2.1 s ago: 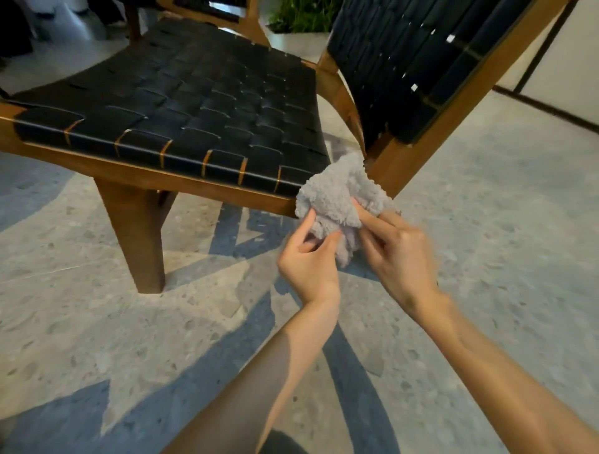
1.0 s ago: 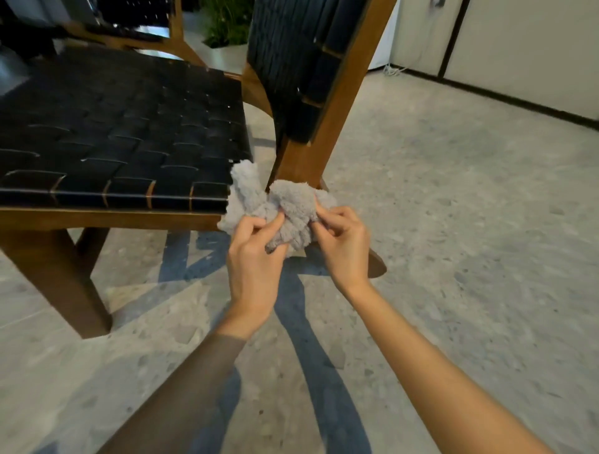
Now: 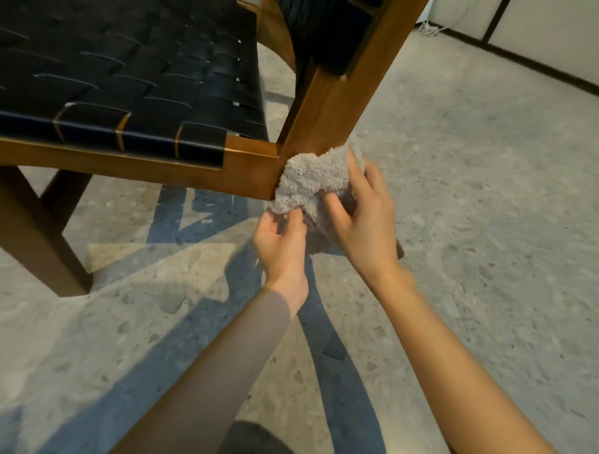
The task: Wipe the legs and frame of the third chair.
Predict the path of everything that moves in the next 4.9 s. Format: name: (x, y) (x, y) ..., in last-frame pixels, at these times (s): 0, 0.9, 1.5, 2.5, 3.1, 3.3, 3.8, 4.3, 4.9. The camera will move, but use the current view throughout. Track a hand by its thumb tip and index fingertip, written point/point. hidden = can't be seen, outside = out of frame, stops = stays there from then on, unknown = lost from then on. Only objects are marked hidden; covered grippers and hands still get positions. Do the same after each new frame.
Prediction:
gray fluffy cleaning cloth: (316, 185) (384, 246) (320, 194) (45, 170) outside outside outside (59, 281) (4, 224)
left hand: (297, 208)/(292, 198) (371, 254)/(367, 247) (305, 208)/(309, 213) (20, 178)/(13, 165) outside outside outside (46, 283)/(40, 259) outside
right hand: (327, 185)/(347, 140) (391, 245)/(390, 243) (329, 191)/(328, 184) (32, 157)/(52, 130) outside outside outside (66, 284)/(61, 276) (25, 235)/(30, 246)

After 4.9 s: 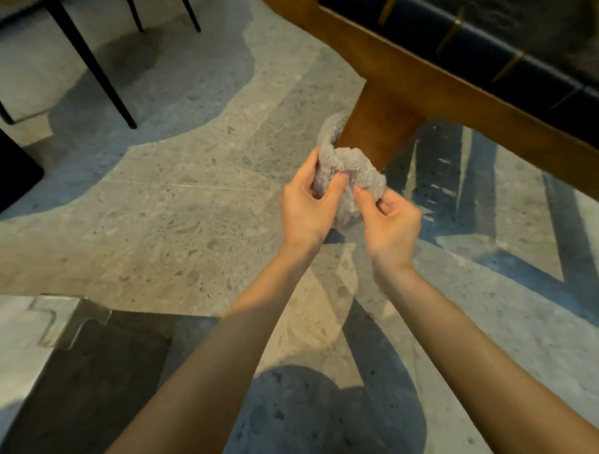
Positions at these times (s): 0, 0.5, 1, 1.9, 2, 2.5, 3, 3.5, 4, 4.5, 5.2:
gray fluffy cleaning cloth: (344, 168) (382, 108) outside (432, 84) (465, 107) (560, 169) hidden hidden hidden hidden hidden
left hand: (342, 173)/(321, 146) (365, 112)/(348, 97) (281, 27)/(255, 33) (431, 139)/(432, 131) (461, 152)/(449, 144) (565, 158)/(511, 152) unknown
right hand: (358, 184)/(352, 195) (414, 125)/(427, 169) (351, 16)/outside (489, 109)/(477, 38) (524, 120)/(505, 73) outside/(585, 148) unknown

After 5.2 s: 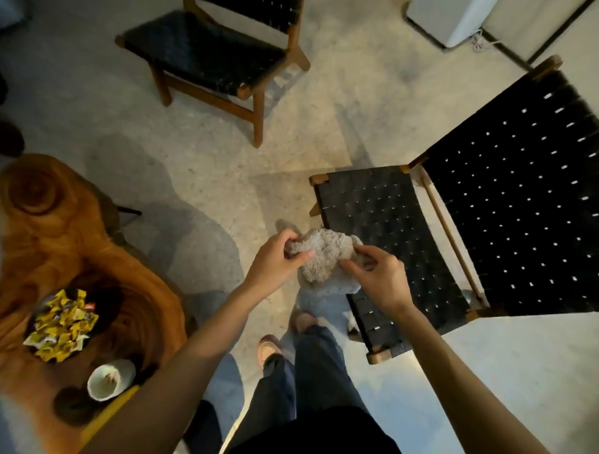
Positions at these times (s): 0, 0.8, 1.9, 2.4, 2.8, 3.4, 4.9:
gray fluffy cleaning cloth: (328, 257) (313, 201) (322, 210) (325, 218) (334, 239) (345, 252) (356, 301)
left hand: (313, 251)/(303, 243) (307, 199)/(301, 196) (321, 209)/(314, 196) (329, 222)/(324, 216) (338, 240)/(331, 232) (342, 247)/(325, 229) (352, 305)/(347, 286)
right hand: (343, 261)/(352, 244) (319, 202)/(325, 198) (327, 215)/(331, 208) (334, 225)/(340, 218) (342, 250)/(350, 239) (351, 264)/(354, 251) (362, 305)/(365, 296)

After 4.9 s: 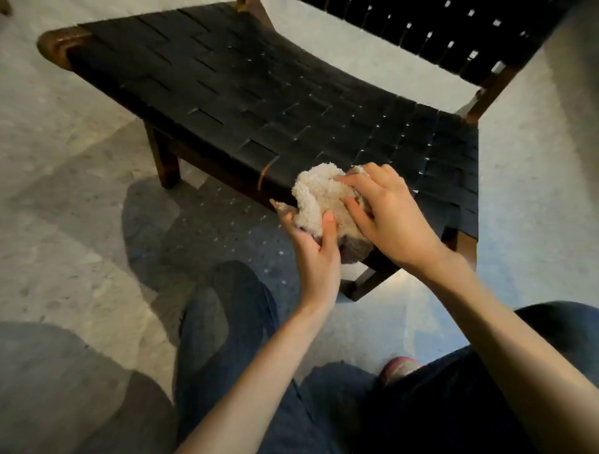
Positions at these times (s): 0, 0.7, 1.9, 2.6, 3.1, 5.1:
gray fluffy cleaning cloth: (328, 204) (305, 202) (164, 225) (169, 193) (171, 149) (303, 219)
left hand: (329, 215)/(289, 194) (304, 201)/(276, 200) (131, 205)/(135, 204) (139, 183)/(136, 179) (155, 153)/(156, 146) unknown
right hand: (345, 198)/(337, 179) (328, 200)/(331, 185) (174, 208)/(176, 191) (182, 169)/(186, 165) (171, 136)/(171, 117) (324, 221)/(318, 202)

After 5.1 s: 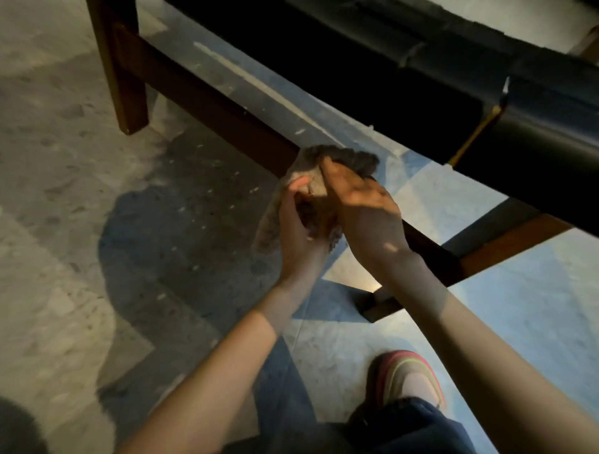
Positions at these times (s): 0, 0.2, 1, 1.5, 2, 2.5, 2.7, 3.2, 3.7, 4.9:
gray fluffy cleaning cloth: (314, 183) (339, 192) (496, 253) (512, 224) (422, 261) (375, 295) (412, 283) (461, 244) (368, 309) hidden

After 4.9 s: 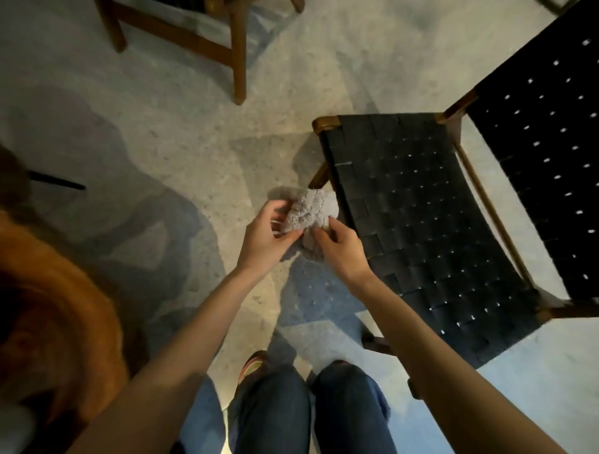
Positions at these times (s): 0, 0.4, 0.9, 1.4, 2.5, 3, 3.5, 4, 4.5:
gray fluffy cleaning cloth: (312, 215) (284, 145) (237, 7) outside (307, 39) (312, 137) (334, 141) (334, 150) (317, 181)
left hand: (301, 229)/(293, 205) (264, 171)/(235, 96) (225, 37)/outside outside (301, 34)/(321, 35) (315, 131)/(321, 132) (335, 140)/(348, 134) (333, 151)/(337, 147) (314, 179)/(320, 177)
right hand: (316, 227)/(316, 237) (293, 168)/(292, 190) (255, 16)/(237, 10) outside (316, 40)/(307, 44) (308, 148)/(307, 145) (332, 152)/(333, 152) (329, 161)/(328, 161) (310, 186)/(309, 184)

